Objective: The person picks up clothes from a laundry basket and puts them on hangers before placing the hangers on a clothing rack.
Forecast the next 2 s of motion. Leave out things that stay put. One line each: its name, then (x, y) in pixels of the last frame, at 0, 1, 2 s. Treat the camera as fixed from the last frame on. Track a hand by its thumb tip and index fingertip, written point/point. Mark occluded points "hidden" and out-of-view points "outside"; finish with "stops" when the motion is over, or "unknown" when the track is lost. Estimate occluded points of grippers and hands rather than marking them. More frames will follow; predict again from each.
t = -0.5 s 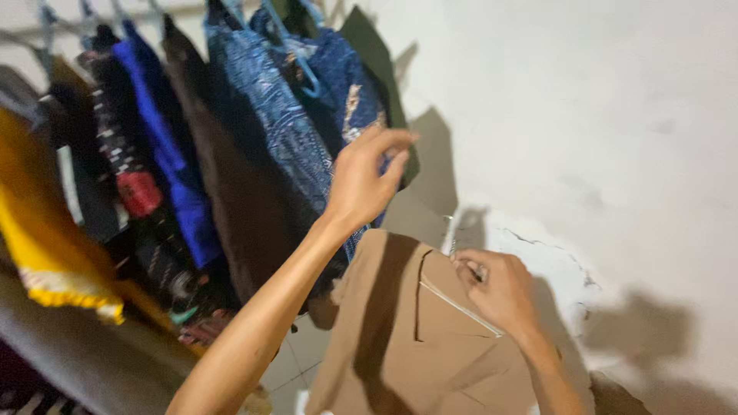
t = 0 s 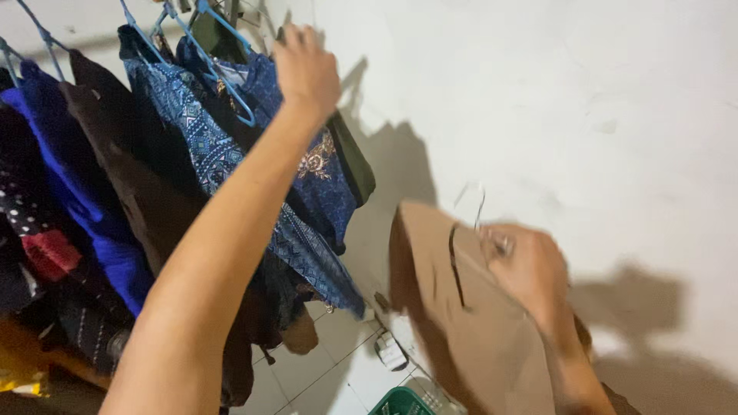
tan garment on a wire hanger: (473, 317) (331, 165) (353, 217)
left hand: (330, 71)/(326, 42) (271, 63)/(269, 64) (339, 175)/(339, 162)
right hand: (487, 241)/(484, 228) (310, 23)/(306, 23) (377, 114)/(388, 112)

